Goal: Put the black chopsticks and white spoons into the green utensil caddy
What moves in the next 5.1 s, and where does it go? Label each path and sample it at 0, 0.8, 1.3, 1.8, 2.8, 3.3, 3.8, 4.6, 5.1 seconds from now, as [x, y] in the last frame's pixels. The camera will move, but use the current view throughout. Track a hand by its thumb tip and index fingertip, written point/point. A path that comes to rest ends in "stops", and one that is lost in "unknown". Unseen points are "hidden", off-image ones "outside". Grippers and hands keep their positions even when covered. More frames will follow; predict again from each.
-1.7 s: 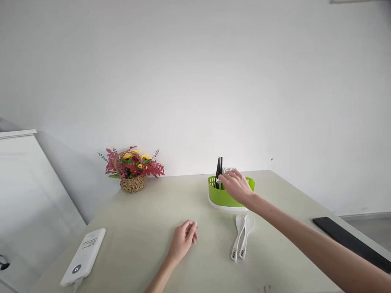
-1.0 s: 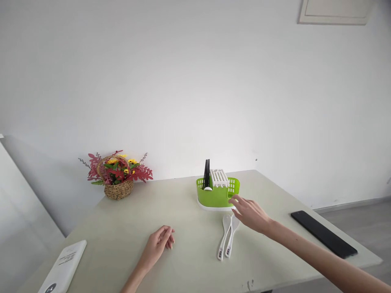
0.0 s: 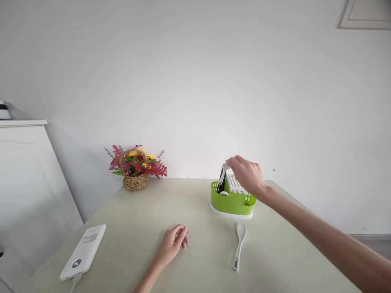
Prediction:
green utensil caddy: [232, 200] [232, 200] [232, 200] [232, 200] [232, 200] [232, 200] [232, 200] [258, 192] [263, 187]
white spoon: [224, 173] [219, 190] [252, 179] stops
white spoon: [239, 244] [239, 244] [244, 244] [221, 240] [217, 178] [219, 181] [246, 176] stops
left hand: [189, 229]/[189, 237] [190, 229]/[190, 237] [194, 226]/[194, 234] [225, 233]/[223, 234] [214, 170]/[208, 170] [218, 174]/[213, 180] [198, 192]/[198, 203] [207, 230]/[204, 247] [207, 228]/[203, 246]
right hand: [235, 164]/[229, 163] [221, 195]/[217, 190] [250, 233]/[257, 241] [230, 249]/[226, 254] [267, 238]/[263, 235] [268, 237]/[263, 236] [254, 212]/[254, 197] [266, 203]/[269, 202] [272, 198]/[277, 190]

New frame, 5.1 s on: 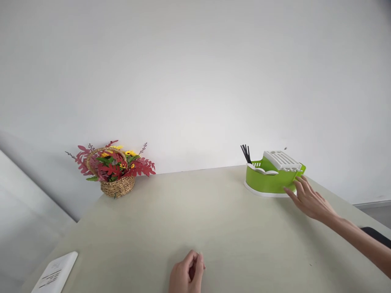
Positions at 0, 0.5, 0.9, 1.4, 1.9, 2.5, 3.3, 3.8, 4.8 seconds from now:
green utensil caddy: [274, 177] [275, 177] [275, 177] [275, 177] [275, 177] [275, 177] [273, 179] [255, 179] [222, 214]
bunch of black chopsticks: [247, 155] [247, 155] [247, 155] [247, 155] [247, 155] [247, 155] [247, 155] [247, 155] [188, 191]
left hand: [203, 254]/[201, 276] [186, 249]/[185, 261] [162, 242]/[160, 251] [160, 250]/[159, 261] [160, 250]/[160, 260] [162, 250]/[160, 261] [165, 254]/[162, 267] [167, 253]/[164, 268] [191, 169]/[190, 175]
right hand: [287, 191]/[292, 178] [279, 229]/[278, 211] [277, 241]/[275, 220] [276, 245]/[276, 223] [277, 245]/[276, 223] [278, 245]/[277, 223] [287, 190]/[289, 178] [267, 198]/[270, 181] [235, 243]/[239, 220]

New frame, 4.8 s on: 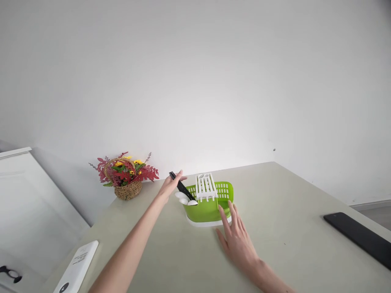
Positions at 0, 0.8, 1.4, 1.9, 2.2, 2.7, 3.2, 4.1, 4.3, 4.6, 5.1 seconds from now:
green utensil caddy: [209, 204] [204, 213] stops
bunch of black chopsticks: [183, 188] [133, 188] [117, 260] [124, 252] [146, 216] [121, 262] stops
white spoon: [184, 200] [184, 200] [184, 200] [184, 200] [184, 200] [184, 200] [184, 200] hidden hidden hidden [166, 199]
white spoon: [181, 195] [181, 195] [181, 195] [181, 195] [181, 195] [175, 204] [177, 205] hidden hidden hidden [166, 194]
white spoon: [192, 203] [192, 203] [192, 203] [192, 203] [192, 203] [192, 203] [192, 203] [189, 213] [189, 211] [183, 205] [168, 202]
left hand: [183, 170]/[184, 175] [112, 161]/[117, 164] [141, 212]/[139, 220] [146, 218]/[145, 220] [147, 218]/[144, 216] [167, 192]/[172, 196] [173, 206]/[180, 203] [196, 218]/[193, 212] [196, 217]/[191, 211] [188, 208]/[182, 205] [160, 182]/[158, 194]
right hand: [220, 228]/[220, 207] [225, 238]/[219, 217] [227, 240]/[219, 218] stops

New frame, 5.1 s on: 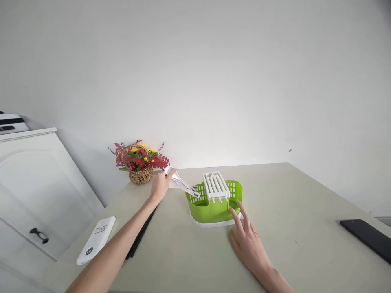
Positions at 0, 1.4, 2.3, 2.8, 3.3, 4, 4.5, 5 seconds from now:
green utensil caddy: [215, 203] [215, 203] [215, 203] [215, 197] [192, 191] [165, 184] stops
white spoon: [181, 184] [163, 222] [159, 232] stops
white spoon: [181, 179] [167, 219] [165, 223] stops
white spoon: [183, 187] [162, 220] [155, 225] stops
left hand: [175, 168]/[171, 179] [173, 209]/[163, 212] [186, 177]/[185, 179] [216, 186]/[217, 172] unknown
right hand: [237, 230]/[230, 209] [235, 230]/[231, 210] [235, 231]/[231, 211] [240, 238]/[234, 215] [239, 238]/[234, 217] [238, 241]/[234, 226] [239, 240]/[234, 229] [239, 241]/[234, 230]

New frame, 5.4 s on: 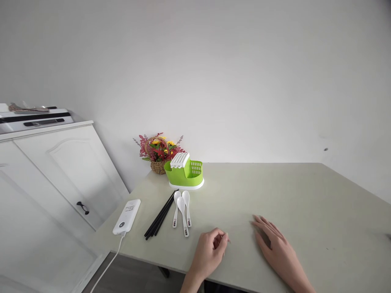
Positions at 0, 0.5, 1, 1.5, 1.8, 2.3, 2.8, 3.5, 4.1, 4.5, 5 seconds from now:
bunch of black chopsticks: [161, 216] [161, 216] [163, 211] [163, 211] [164, 208] [159, 204] [194, 203] [241, 216] [244, 227] stops
white spoon: [183, 214] [183, 214] [183, 214] [183, 214] [183, 214] [183, 214] [183, 214] [183, 214] [183, 214] [185, 204] [187, 202]
white spoon: [177, 208] [177, 208] [177, 208] [177, 208] [177, 208] [177, 208] [177, 208] [177, 208] [177, 208] [180, 198] [184, 200]
left hand: [229, 235]/[229, 248] [175, 219]/[174, 220] [160, 220]/[153, 208] [157, 218]/[158, 209] [157, 218]/[160, 210] [153, 216]/[155, 210] [192, 211]/[192, 212] [233, 234]/[236, 220] [237, 227]/[232, 216] [187, 210]/[178, 201] [181, 211]/[183, 208]
right hand: [257, 234]/[251, 223] [257, 233]/[251, 224] [257, 233]/[251, 225] [257, 233]/[251, 226] [257, 233]/[251, 226] [257, 234]/[250, 226] [257, 234]/[251, 227] [243, 233]/[240, 212] [247, 233]/[242, 214] [248, 233]/[246, 213] [248, 231]/[247, 213]

